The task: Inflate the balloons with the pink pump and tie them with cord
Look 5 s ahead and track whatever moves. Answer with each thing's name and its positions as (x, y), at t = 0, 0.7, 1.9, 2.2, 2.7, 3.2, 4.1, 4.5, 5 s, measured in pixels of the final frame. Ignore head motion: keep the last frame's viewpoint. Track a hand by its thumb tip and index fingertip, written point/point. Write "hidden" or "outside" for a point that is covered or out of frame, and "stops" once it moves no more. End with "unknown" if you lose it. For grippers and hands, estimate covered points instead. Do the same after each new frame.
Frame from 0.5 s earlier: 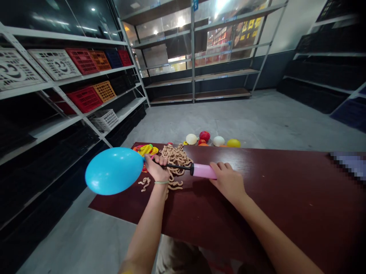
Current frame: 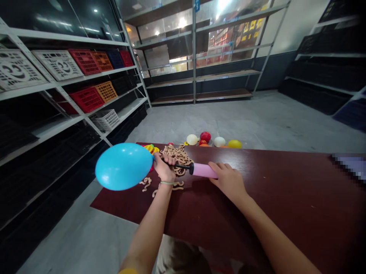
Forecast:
blue balloon: (124, 166) (136, 155) (122, 156) (143, 140) (123, 151) (136, 152) (130, 161) (123, 163) (125, 163)
left hand: (157, 150)/(161, 156) (166, 152)/(171, 160) (154, 151)/(157, 157) (168, 152)/(171, 160) (153, 150)/(156, 156) (167, 150)/(170, 157) (161, 150)/(164, 156) (155, 151)/(157, 157) (157, 150)/(160, 156)
right hand: (213, 176)/(209, 165) (207, 180)/(203, 169) (216, 177)/(211, 166) (205, 182)/(203, 171) (216, 176)/(212, 166) (206, 180)/(204, 169) (210, 177)/(208, 167) (208, 178)/(207, 167) (212, 174)/(209, 162)

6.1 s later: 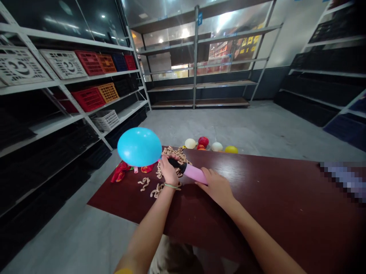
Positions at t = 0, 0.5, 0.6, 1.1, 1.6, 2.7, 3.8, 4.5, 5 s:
blue balloon: (140, 147) (127, 151) (124, 154) (139, 135) (170, 134) (203, 143) (191, 149) (200, 154) (204, 154)
single beige cord: hidden hidden hidden hidden hidden hidden (176, 187) (196, 172) (183, 135)
small tangle of beige cords: (158, 190) (158, 190) (158, 190) (158, 190) (158, 190) (158, 190) (158, 190) (185, 195) (189, 194)
left hand: (165, 154)/(168, 158) (150, 153)/(154, 157) (146, 154)/(151, 157) (161, 151)/(166, 158) (179, 156)/(179, 167) (191, 163)/(190, 170) (179, 157)/(179, 159) (188, 161)/(188, 163) (189, 162)/(190, 163)
right hand: (198, 181)/(201, 171) (201, 180)/(204, 171) (202, 178)/(206, 170) (203, 178)/(204, 166) (203, 180)/(200, 167) (201, 161)/(187, 154) (178, 190)/(178, 190) (203, 154)/(203, 157) (190, 122)/(188, 123)

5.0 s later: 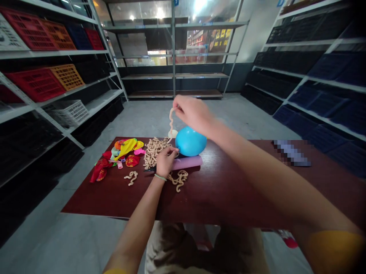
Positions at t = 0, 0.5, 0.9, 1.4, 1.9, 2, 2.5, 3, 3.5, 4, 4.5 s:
blue balloon: (191, 142) (185, 140) (182, 129) (174, 124) (174, 131) (181, 138) (185, 141) (190, 142) (189, 144) (192, 143) (193, 144)
single beige cord: (171, 123) (175, 144) (175, 147) (173, 148) (176, 144) (176, 145) (187, 149) (189, 149) (189, 149) (192, 153) (182, 146)
left hand: (177, 150)/(178, 151) (173, 147)/(173, 148) (168, 144)/(168, 147) (168, 146)/(168, 147) (166, 145)/(166, 148) (167, 145)/(168, 147) (178, 153)/(183, 150) (187, 156)/(188, 159) (182, 150)/(183, 157) (188, 159)/(187, 164) (184, 152)/(186, 161)
right hand: (178, 110)/(176, 111) (184, 142)/(182, 144) (184, 151)/(181, 151) unknown

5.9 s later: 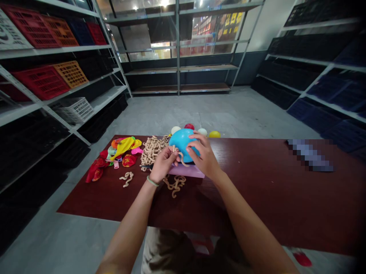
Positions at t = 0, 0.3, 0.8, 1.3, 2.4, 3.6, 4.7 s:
blue balloon: (185, 145) (184, 145) (183, 145) (180, 143) (182, 142) (189, 76) (189, 76)
pink hand pump: (185, 171) (185, 171) (185, 171) (185, 171) (185, 171) (185, 171) (176, 177)
single beige cord: (179, 155) (179, 155) (174, 152) (176, 153) (176, 154) (172, 81) hidden
left hand: (180, 152)/(178, 155) (183, 157)/(181, 158) (178, 153)/(173, 155) (178, 155)/(176, 157) (174, 150)/(173, 154) (182, 147)/(182, 133) (135, 162)/(135, 158)
right hand: (189, 150)/(186, 151) (185, 152)/(183, 153) (181, 156)/(180, 156) (180, 155)/(180, 155) (181, 155)/(183, 152) (196, 146)/(192, 139) (169, 171)/(165, 165)

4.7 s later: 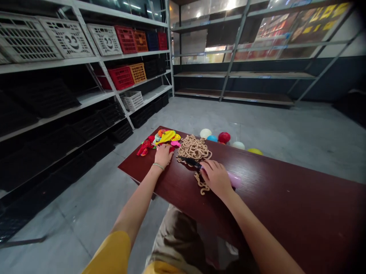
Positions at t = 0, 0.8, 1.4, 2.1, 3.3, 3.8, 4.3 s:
pink hand pump: (220, 174) (232, 163) (240, 159) (239, 160) (229, 165) stops
red balloon with gold print: (170, 149) (197, 138) (217, 151) (214, 146) (193, 135) (193, 134) hidden
left hand: (173, 152)/(173, 149) (193, 128)/(194, 137) (213, 150)/(214, 149) (208, 142)/(212, 141) (192, 136)/(187, 131) (197, 135)/(187, 129) unknown
right hand: (203, 169)/(200, 164) (240, 175)/(241, 168) (241, 170)/(247, 165) (240, 171)/(246, 165) (233, 176)/(236, 167) stops

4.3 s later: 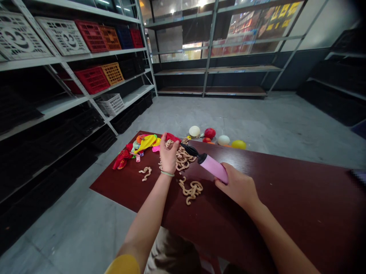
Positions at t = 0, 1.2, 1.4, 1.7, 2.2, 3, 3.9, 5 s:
pink hand pump: (212, 166) (205, 168) (205, 169) (205, 169) (204, 169) (207, 170) stops
red balloon with gold print: hidden (172, 143) (171, 144) (174, 143) (172, 145) (140, 138) (161, 137) (149, 137)
right hand: (219, 177)/(221, 167) (212, 180)/(213, 170) (210, 181)/(212, 170) (211, 180)/(213, 170) (209, 181)/(211, 171) (217, 178)/(216, 166) (212, 179)/(212, 168) (216, 178)/(214, 167)

